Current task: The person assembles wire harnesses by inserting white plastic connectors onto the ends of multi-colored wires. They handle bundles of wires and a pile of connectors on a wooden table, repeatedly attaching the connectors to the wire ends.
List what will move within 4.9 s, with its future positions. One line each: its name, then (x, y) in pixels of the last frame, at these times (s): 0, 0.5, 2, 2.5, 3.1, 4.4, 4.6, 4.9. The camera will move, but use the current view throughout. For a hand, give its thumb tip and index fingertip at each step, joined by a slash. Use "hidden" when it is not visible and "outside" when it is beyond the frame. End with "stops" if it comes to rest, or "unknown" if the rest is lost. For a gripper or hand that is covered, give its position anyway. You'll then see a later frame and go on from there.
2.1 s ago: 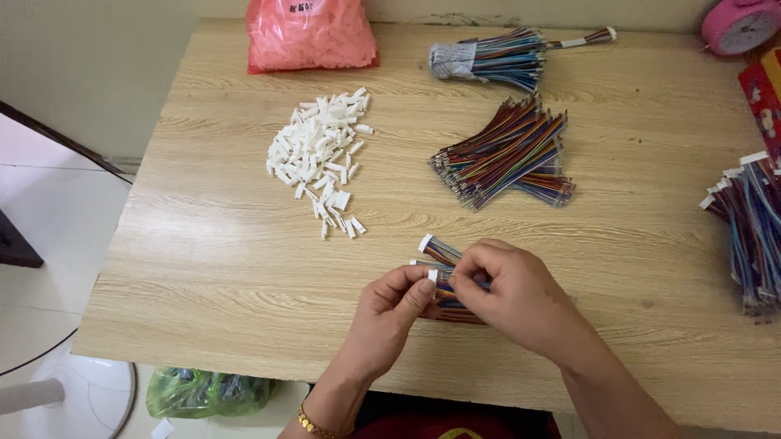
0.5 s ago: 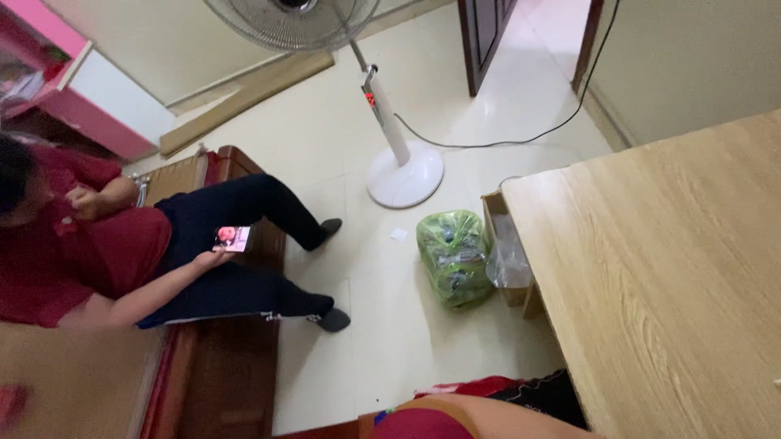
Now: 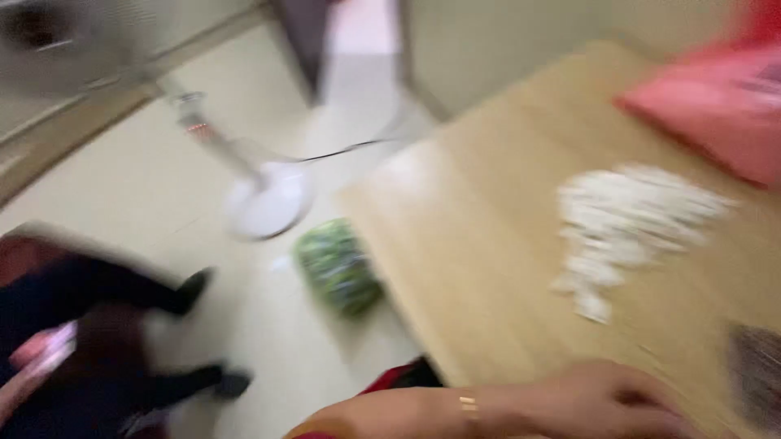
multicolored wire harness with white connector: hidden (522, 327) (515, 306) (535, 304) (535, 304) hidden hidden hidden
strip of multicolored wires: hidden hidden hidden (580, 199) (717, 190) (468, 262) stops
left hand: (658, 420)/(658, 420) (466, 287)/(480, 292) (442, 287)/(449, 289) (441, 295)/(431, 267) (484, 312)/(487, 298) (493, 283)/(499, 286) stops
right hand: (613, 412)/(614, 407) (492, 302)/(492, 310) (536, 238)/(536, 236) (595, 189)/(618, 177) outside (521, 301)/(514, 306) (519, 302)/(512, 307) (525, 300)/(516, 303)

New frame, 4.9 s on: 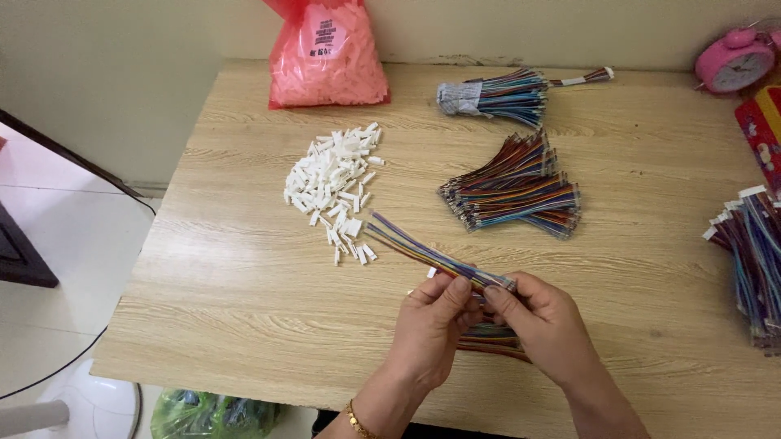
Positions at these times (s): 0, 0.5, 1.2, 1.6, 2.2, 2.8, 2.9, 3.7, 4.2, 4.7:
strip of multicolored wires: (439, 259) (438, 262) (440, 264) (467, 275) (470, 277) (487, 285) (490, 284) (503, 297) stops
left hand: (460, 279)/(466, 285) (460, 280)/(465, 286) (452, 275)/(455, 289) (399, 246)/(408, 249) (444, 268)/(441, 281) (455, 278)/(462, 272) (454, 278)/(461, 272) (458, 282)/(459, 287) stops
right hand: (494, 293)/(486, 297) (491, 296)/(487, 301) (494, 296)/(488, 305) (522, 302)/(517, 316) (462, 281)/(457, 262) (473, 285)/(467, 284) (475, 284)/(470, 285) (476, 290)/(478, 291) (478, 294)/(476, 301) (477, 292)/(477, 292)

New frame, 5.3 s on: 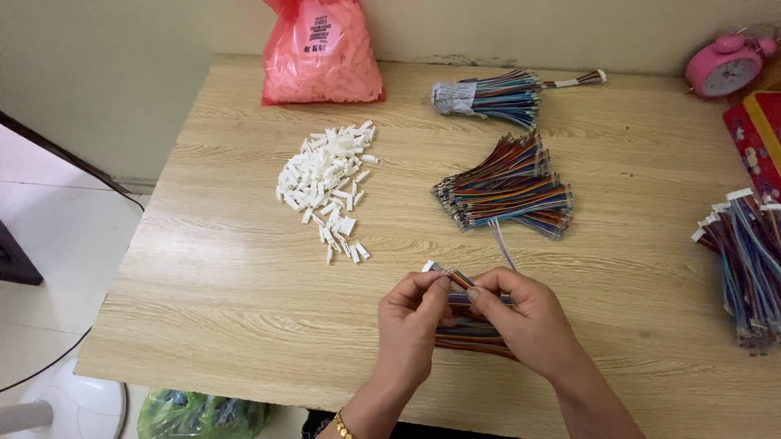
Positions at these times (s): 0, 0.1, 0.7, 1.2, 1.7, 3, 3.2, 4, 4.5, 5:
strip of multicolored wires: (500, 296) (500, 297) (497, 299) (497, 299) (499, 298) (492, 296) (491, 297) (505, 293) (511, 292) (482, 288)
right hand: (474, 294)/(471, 299) (474, 295)/(470, 298) (471, 297)/(466, 301) (470, 298)/(465, 303) (472, 297)/(470, 305) (456, 296)/(450, 300) (452, 295)/(450, 303) (459, 293)/(462, 300) (460, 298)/(465, 297) (451, 292)/(448, 295)

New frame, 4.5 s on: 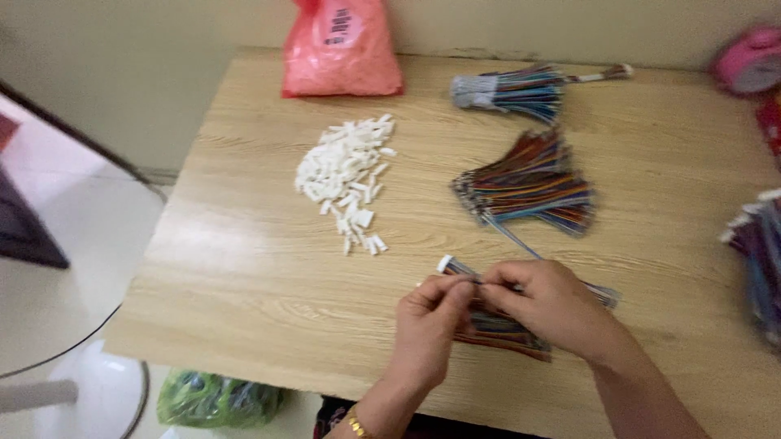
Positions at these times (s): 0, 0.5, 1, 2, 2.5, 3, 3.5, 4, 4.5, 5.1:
strip of multicolored wires: (531, 289) (501, 284) (518, 281) (523, 290) (519, 292) (523, 291) (526, 295) (530, 294) (532, 294) (546, 294)
white plastic connector: hidden hidden hidden hidden (449, 282) (452, 284) (453, 285) (455, 287) (457, 290) (467, 289)
left hand: (463, 284)/(472, 286) (453, 281)/(456, 286) (454, 277)/(454, 270) (405, 259)/(401, 245) (440, 282)/(452, 261) (443, 283)/(459, 264) (446, 286)/(460, 266) (450, 289)/(461, 267) (453, 294)/(464, 273) (464, 295)/(474, 273)
right hand: (478, 293)/(483, 293) (469, 288)/(466, 290) (474, 283)/(480, 284) (483, 284)/(479, 292) (473, 296)/(476, 308) (469, 298)/(478, 314) (474, 298)/(480, 311) (474, 299)/(487, 312) (477, 301)/(492, 313) (476, 297)/(494, 307)

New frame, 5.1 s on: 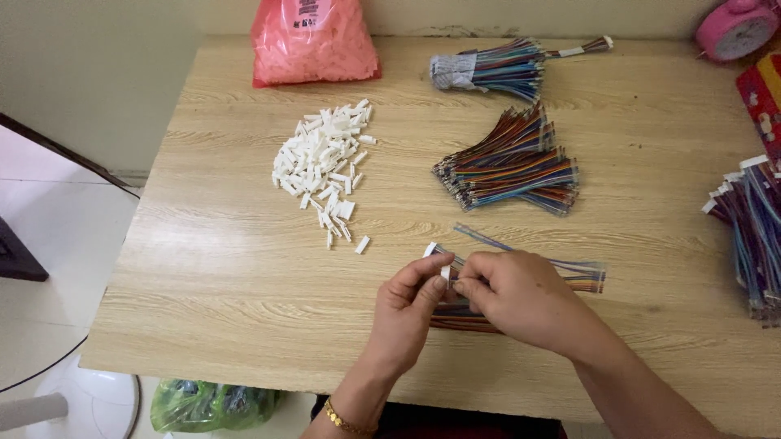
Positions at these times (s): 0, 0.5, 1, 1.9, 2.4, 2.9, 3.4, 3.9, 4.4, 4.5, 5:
strip of multicolored wires: (525, 276) (522, 272) (517, 268) (507, 273) (483, 254) (498, 226) (509, 236) (454, 260) (457, 278) (470, 284) (486, 281)
white plastic connector: (447, 276) (442, 273) (442, 269) (432, 272) (415, 244) (426, 215) hidden hidden hidden hidden hidden
left hand: (444, 282)/(452, 259) (435, 274)/(444, 260) (440, 277)/(448, 273) (429, 279)/(438, 275) (412, 247)/(421, 241) (421, 218)/(424, 205) (487, 240)/(483, 234) (481, 269)/(480, 264) (439, 256)/(448, 265) (427, 253)/(433, 269) (437, 258)/(440, 274)
right hand: (454, 284)/(473, 293) (450, 286)/(465, 292) (447, 286)/(459, 292) (442, 286)/(448, 291) (526, 233)/(509, 214) (545, 213)/(544, 224) (529, 220)/(525, 233) (487, 256)/(488, 266) (507, 271)/(511, 279) (530, 273)/(531, 279) (456, 268)/(455, 251)

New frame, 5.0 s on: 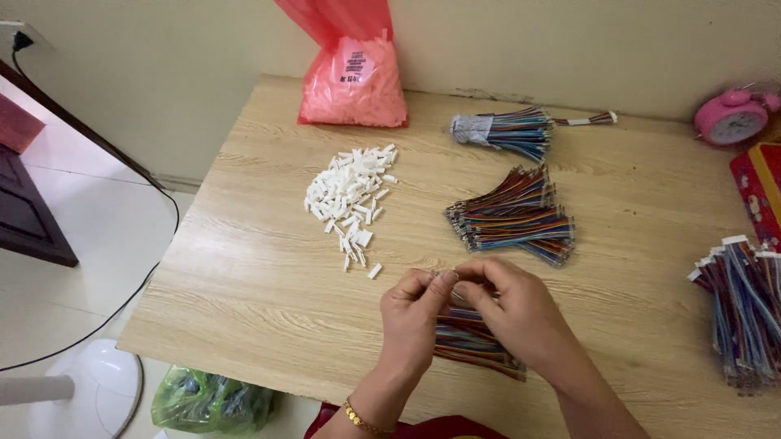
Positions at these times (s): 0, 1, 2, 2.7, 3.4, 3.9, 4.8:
strip of multicolored wires: (486, 299) (496, 303) (496, 306) (495, 305) (476, 308) (481, 321) (480, 313)
white plastic connector: hidden hidden hidden hidden (412, 306) (441, 313) (444, 302)
left hand: (447, 276)/(448, 290) (447, 286)/(458, 293) (449, 285)/(455, 289) (443, 281)/(450, 297) (434, 292)/(452, 277) (437, 307)/(444, 312) (437, 292)/(449, 297)
right hand: (462, 285)/(463, 271) (471, 300)/(473, 308) (467, 296)/(471, 297) (466, 296)/(465, 299) (472, 295)/(470, 299) (473, 296)/(470, 301) (468, 304)/(474, 309)

